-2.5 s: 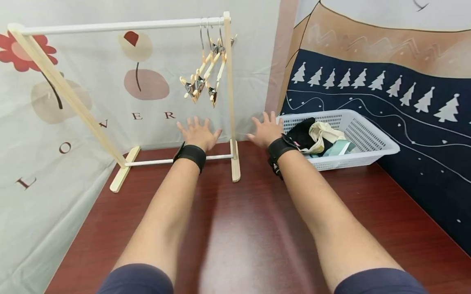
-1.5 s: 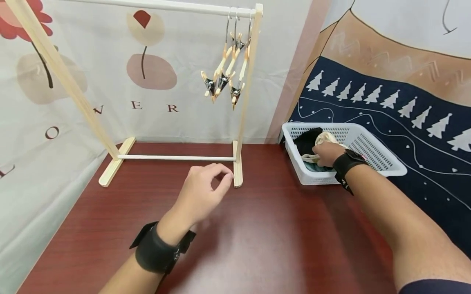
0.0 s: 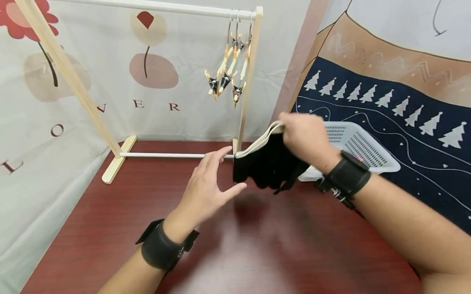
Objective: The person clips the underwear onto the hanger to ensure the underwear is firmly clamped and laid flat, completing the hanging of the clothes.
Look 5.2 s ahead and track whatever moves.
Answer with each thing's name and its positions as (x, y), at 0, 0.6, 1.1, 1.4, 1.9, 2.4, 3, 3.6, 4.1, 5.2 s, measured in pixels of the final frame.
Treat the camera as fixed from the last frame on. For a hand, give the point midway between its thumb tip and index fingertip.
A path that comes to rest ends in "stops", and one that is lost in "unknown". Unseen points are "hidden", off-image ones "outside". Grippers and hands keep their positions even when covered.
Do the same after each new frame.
black boxer briefs with white waistband: (269, 162) (250, 192) (239, 180) (236, 159) (242, 142) (243, 224) (236, 227) stops
left hand: (241, 168) (225, 169) (210, 146) (202, 130) (197, 115) (201, 182) (198, 194) (196, 195) (197, 181) unknown
right hand: (292, 125) (265, 169) (269, 170) (278, 149) (282, 129) (285, 187) (276, 194) stops

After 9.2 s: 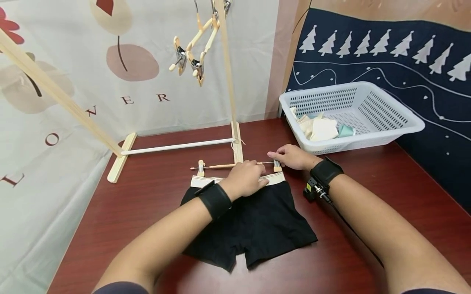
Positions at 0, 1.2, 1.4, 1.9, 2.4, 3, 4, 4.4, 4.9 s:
left hand: (266, 178) (272, 180) (274, 179) (274, 177) (275, 177) (273, 177) (275, 176) (274, 180) (278, 179)

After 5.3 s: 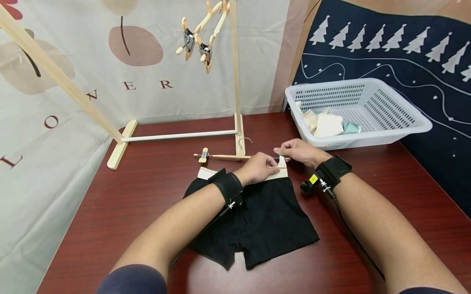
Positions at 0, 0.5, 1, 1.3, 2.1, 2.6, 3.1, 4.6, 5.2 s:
black boxer briefs with white waistband: (244, 216) (245, 216) (242, 216) (242, 216) (237, 218) (236, 217) (235, 217) (232, 212) (234, 213)
left hand: (281, 170) (279, 168) (256, 164) (212, 164) (198, 179) (199, 171) (200, 167) (195, 160) (196, 163)
right hand: (282, 154) (280, 157) (279, 161) (280, 159) (211, 164) (206, 151) (205, 147) (199, 151) (199, 154)

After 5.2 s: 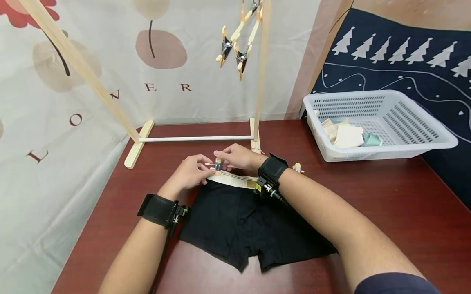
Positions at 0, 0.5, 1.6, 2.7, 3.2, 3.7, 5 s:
black boxer briefs with white waistband: (251, 219) (256, 220) (262, 225) (104, 83) (109, 88) (112, 93) (112, 93)
wooden clip hanger: (256, 167) (258, 169) (263, 173) (62, 13) (75, 21) (86, 29) (86, 29)
left hand: (215, 168) (220, 167) (239, 177) (32, 44) unknown
right hand: (218, 158) (265, 101) (255, 88) (257, 90) (257, 91) (257, 89) (327, 116)

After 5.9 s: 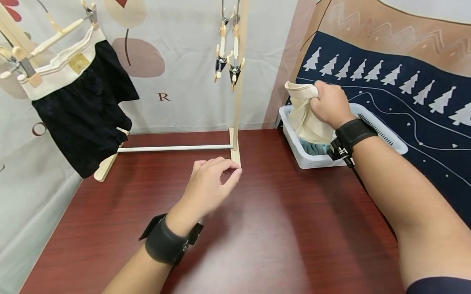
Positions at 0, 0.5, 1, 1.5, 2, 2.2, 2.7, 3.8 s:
cream boxer briefs: (309, 116) (275, 116) (245, 177) (241, 192) (243, 196) (237, 196) (230, 187) (235, 144)
left hand: (242, 173) (237, 158) (231, 150) (238, 181) (240, 181) (232, 178) (204, 159) (188, 134)
right hand: (320, 96) (295, 91) (257, 155) (256, 180) (243, 185) (248, 186) (262, 169) (277, 132)

